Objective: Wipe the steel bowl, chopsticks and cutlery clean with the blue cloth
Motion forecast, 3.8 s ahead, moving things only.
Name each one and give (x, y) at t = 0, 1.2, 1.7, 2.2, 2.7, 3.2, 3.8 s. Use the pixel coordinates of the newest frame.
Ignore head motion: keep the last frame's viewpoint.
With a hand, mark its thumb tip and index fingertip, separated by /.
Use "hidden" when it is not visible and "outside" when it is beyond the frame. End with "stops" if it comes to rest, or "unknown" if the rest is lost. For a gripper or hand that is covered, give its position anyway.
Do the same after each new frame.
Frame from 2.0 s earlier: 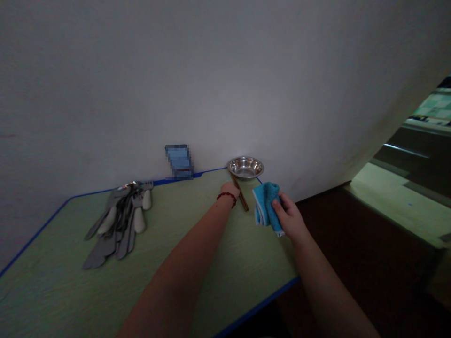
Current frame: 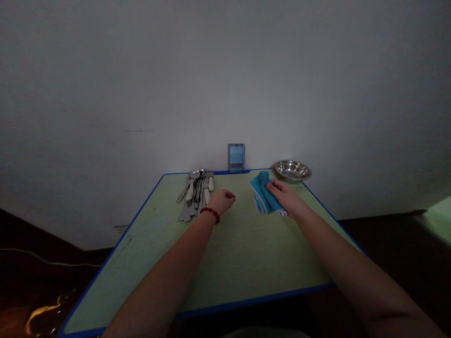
left hand: (234, 200)/(235, 201) (196, 191)/(196, 189) (189, 194)/(190, 193) (195, 195)/(190, 197) (195, 196)/(189, 197) (193, 194)/(191, 197) (189, 195)/(189, 191)
right hand: (266, 183)/(261, 184) (274, 187)/(269, 188) stops

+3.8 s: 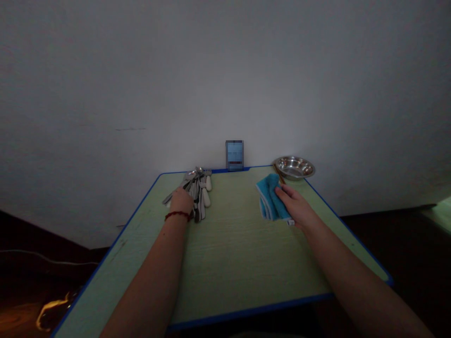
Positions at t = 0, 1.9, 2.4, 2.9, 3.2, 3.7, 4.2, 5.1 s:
blue cloth: (271, 198) (269, 195) (264, 199) (261, 199) (262, 198) (262, 196) (267, 192) (264, 192)
steel spoon: (189, 184) (224, 181) (227, 181) (229, 182) (233, 181) (236, 182) (253, 194) (255, 195)
left hand: (184, 196)/(185, 192) (224, 194)/(219, 200) unknown
right hand: (274, 187)/(269, 186) (281, 185)/(272, 185) (272, 191)/(266, 189) (269, 195)/(266, 190) (269, 197)/(268, 187) (270, 195)/(270, 186) (275, 190)/(274, 181) (273, 192)/(269, 182)

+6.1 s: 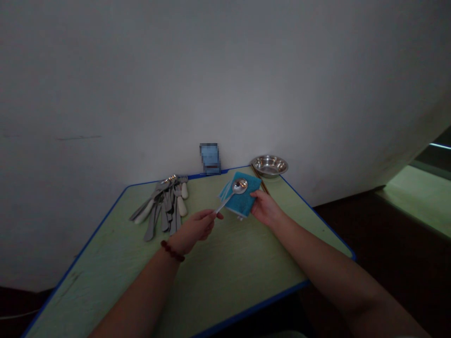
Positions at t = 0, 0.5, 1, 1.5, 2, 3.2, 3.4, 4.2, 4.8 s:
blue cloth: (241, 194) (238, 196) (238, 195) (244, 188) (247, 184) stops
right hand: (249, 195)/(244, 184) (249, 204)/(241, 189) (245, 207)/(239, 189) (251, 197)/(248, 180) (251, 190)/(250, 180) (251, 196)/(238, 186) (251, 195)/(238, 190) (248, 195)/(235, 189) (250, 196)/(236, 187)

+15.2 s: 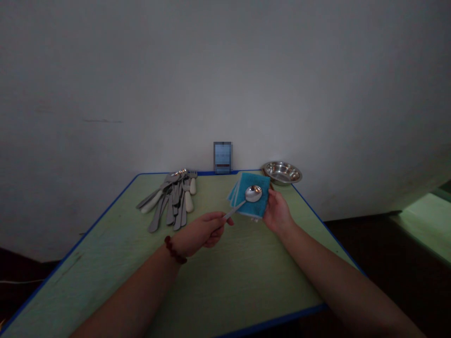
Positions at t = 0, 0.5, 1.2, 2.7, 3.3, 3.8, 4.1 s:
left hand: (227, 221)/(231, 225) (226, 216)/(229, 221) (227, 218)/(230, 223) (231, 219)/(233, 226) (233, 224)/(234, 231) (236, 227)/(237, 235) (235, 226)/(236, 235)
right hand: (267, 190)/(253, 184) (262, 192)/(257, 186) (263, 193)/(254, 188) (252, 200)/(254, 193) (253, 197)/(253, 190) stops

